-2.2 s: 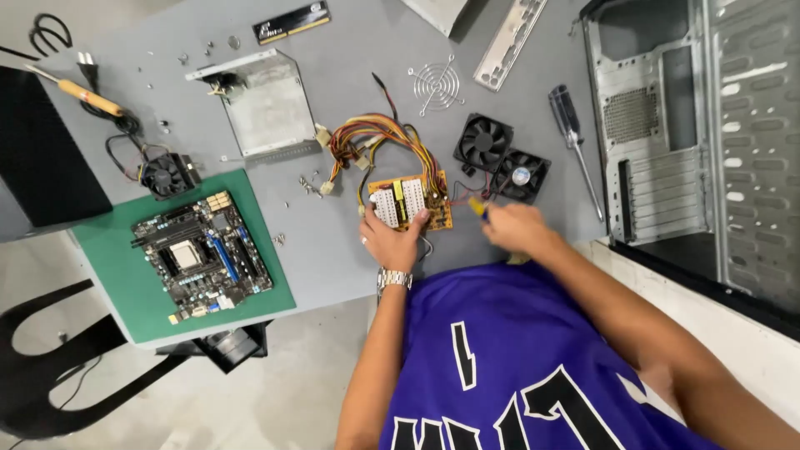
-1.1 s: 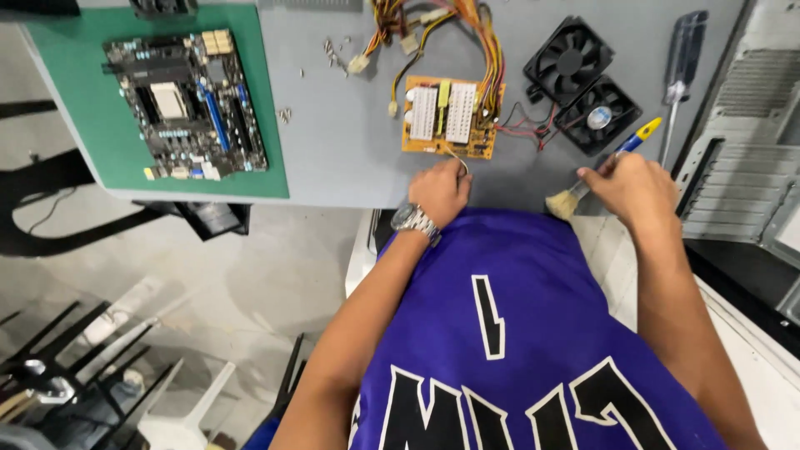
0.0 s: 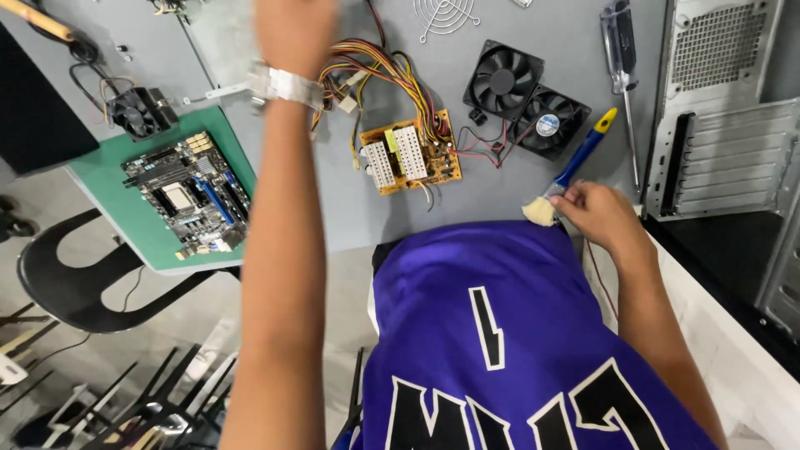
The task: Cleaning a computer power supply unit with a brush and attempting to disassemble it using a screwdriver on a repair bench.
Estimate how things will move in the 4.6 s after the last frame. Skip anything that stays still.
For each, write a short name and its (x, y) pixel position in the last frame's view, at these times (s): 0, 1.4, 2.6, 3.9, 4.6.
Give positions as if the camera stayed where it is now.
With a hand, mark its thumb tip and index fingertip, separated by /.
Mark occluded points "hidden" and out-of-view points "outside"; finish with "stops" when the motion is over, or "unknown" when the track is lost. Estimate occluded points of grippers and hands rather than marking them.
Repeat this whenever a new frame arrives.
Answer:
power supply circuit board with wires: (410, 154) (410, 154) (445, 146) (458, 52) (456, 128)
metal power supply tray: (231, 44) (210, 301) (259, 246) (352, 223) (349, 235)
left hand: (337, 19)/(339, 25) (269, 320)/(276, 325) (364, 231)/(358, 214) (447, 212)/(451, 193) (331, 182)/(316, 163)
right hand: (552, 200)/(568, 211) (405, 221)/(421, 207) (402, 189)/(392, 122) (439, 70)/(431, 39) (429, 181)/(428, 118)

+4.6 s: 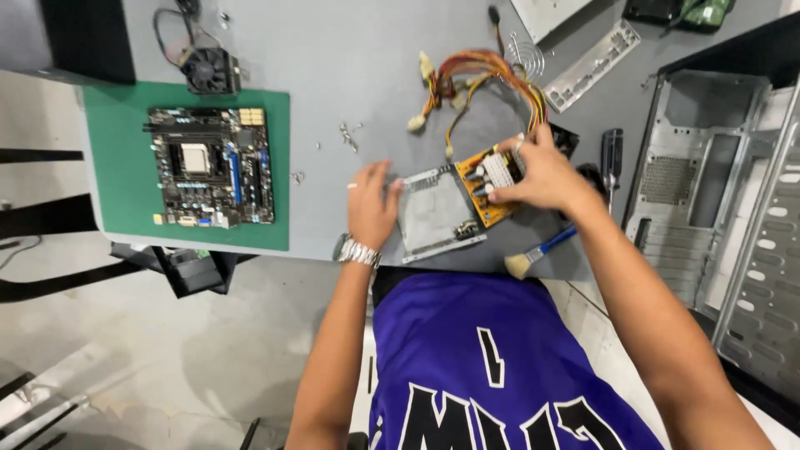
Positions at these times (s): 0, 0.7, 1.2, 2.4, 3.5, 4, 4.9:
power supply circuit board with wires: (498, 179) (498, 170) (483, 174) (447, 194) (445, 189) (443, 194) (446, 196)
metal power supply tray: (438, 212) (439, 210) (437, 211) (454, 218) (458, 209) stops
left hand: (398, 180)/(390, 161) (409, 179)/(411, 174) (409, 178)/(412, 172) (418, 177)/(419, 173) stops
right hand: (492, 200)/(501, 154) (486, 195)/(497, 155) (467, 201)/(480, 165) (426, 220)/(433, 182) (414, 219)/(423, 186) (410, 220)/(422, 187) (396, 216)/(436, 179)

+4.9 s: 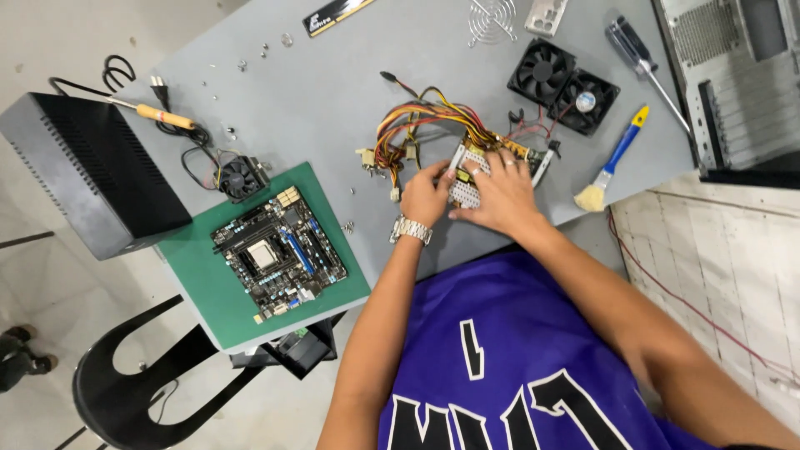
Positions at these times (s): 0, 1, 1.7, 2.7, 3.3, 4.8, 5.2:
metal power supply tray: (505, 175) (497, 191) (495, 191) (500, 192) (500, 190) (501, 183) (501, 183)
left hand: (451, 173)/(449, 162) (451, 172)/(450, 163) (450, 172)/(450, 163) (454, 171)/(453, 164) (458, 171)/(458, 161) (388, 204)/(393, 200) (360, 194)/(359, 185)
right hand: (449, 214)/(468, 162) (469, 137)/(469, 115) (471, 133)/(474, 112) (474, 193)/(480, 164) (469, 210)/(467, 165) (570, 127)/(573, 103) (646, 111)/(653, 85)

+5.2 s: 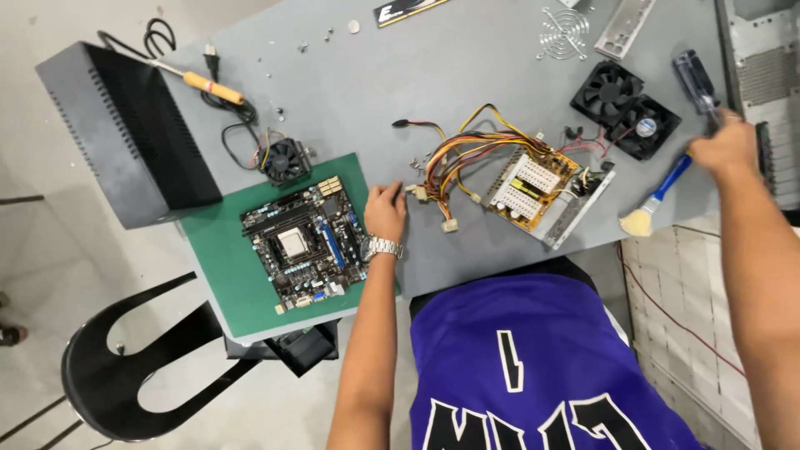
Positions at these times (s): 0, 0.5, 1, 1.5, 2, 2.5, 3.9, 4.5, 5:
dark-handled screwdriver: (709, 106) (706, 110) (749, 119) (744, 162) (720, 222) (651, 257) (674, 265) (675, 239) (655, 225)
left hand: (401, 192)/(400, 183) (405, 185)/(400, 172) (422, 208)/(433, 192) (419, 182)/(429, 167) (419, 171)/(422, 169) (421, 223)/(425, 215) (457, 221)/(454, 213) (501, 232)/(509, 225) (503, 226)/(515, 223)
right hand: (698, 142)/(706, 119) (705, 139)/(712, 128) (738, 123)/(742, 124) (745, 156)/(749, 162) (695, 219)/(712, 222) (599, 255)/(614, 252) (626, 253)/(664, 248) (629, 240)/(665, 225) (609, 232)/(643, 215)

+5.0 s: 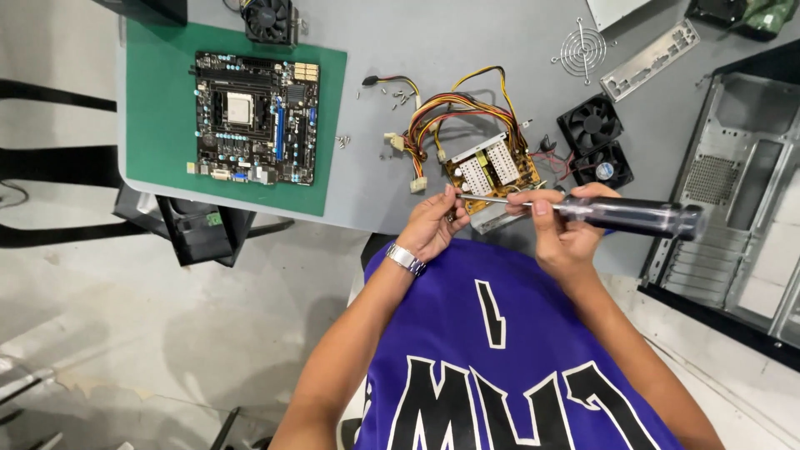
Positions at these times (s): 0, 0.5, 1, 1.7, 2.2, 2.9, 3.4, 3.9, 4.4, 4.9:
dark-handled screwdriver: (578, 209) (540, 196) (496, 166) (492, 161) (475, 163) (473, 164) (478, 163) (474, 161) (476, 167) (474, 160)
left hand: (450, 189)/(461, 191) (439, 181)/(459, 189) (427, 186)/(454, 197) (437, 188)/(459, 197) (435, 171)/(437, 165) (507, 178)/(514, 126) (497, 173)/(506, 141) (476, 171)/(487, 147) (497, 188)/(499, 153) (485, 163)/(500, 145)
right hand: (538, 200)/(573, 195) (502, 191)/(501, 184) (469, 163)/(482, 156) (470, 161)/(482, 151) (453, 163)/(466, 168) (461, 166)/(467, 159) (468, 181)/(467, 132) (468, 181)/(467, 109) (466, 181)/(458, 136) (463, 189)/(459, 146)

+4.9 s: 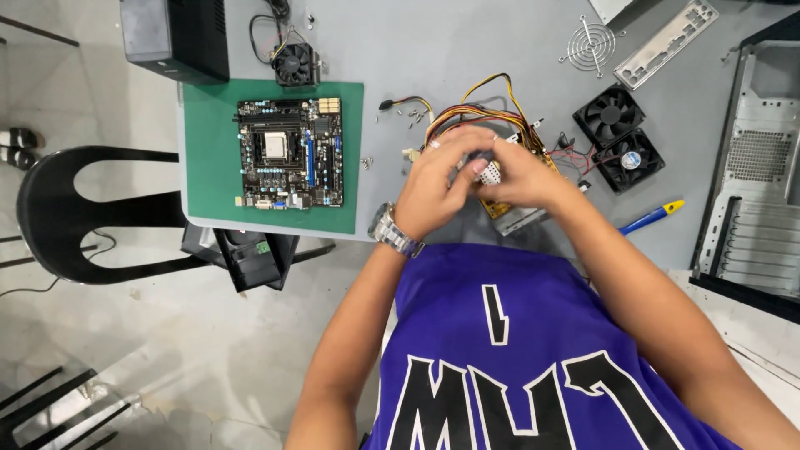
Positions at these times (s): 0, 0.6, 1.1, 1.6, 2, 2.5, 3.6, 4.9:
dark-handled screwdriver: (479, 159) (475, 160) (470, 155) (469, 152) (487, 172) (628, 225) (542, 222) (552, 226)
left hand: (486, 160)/(497, 141) (485, 165)/(496, 152) (475, 169)/(473, 138) (476, 164)/(470, 129) (405, 185)/(399, 178) (408, 176)/(410, 172) (437, 200)/(447, 197) (466, 250)/(468, 238)
right hand: (474, 189)/(466, 149) (477, 182)/(478, 164) (460, 173)/(455, 147) (464, 167)/(472, 151) (471, 181)/(473, 158) (656, 222)/(677, 220) (569, 225)/(583, 219) (549, 222)/(574, 223)

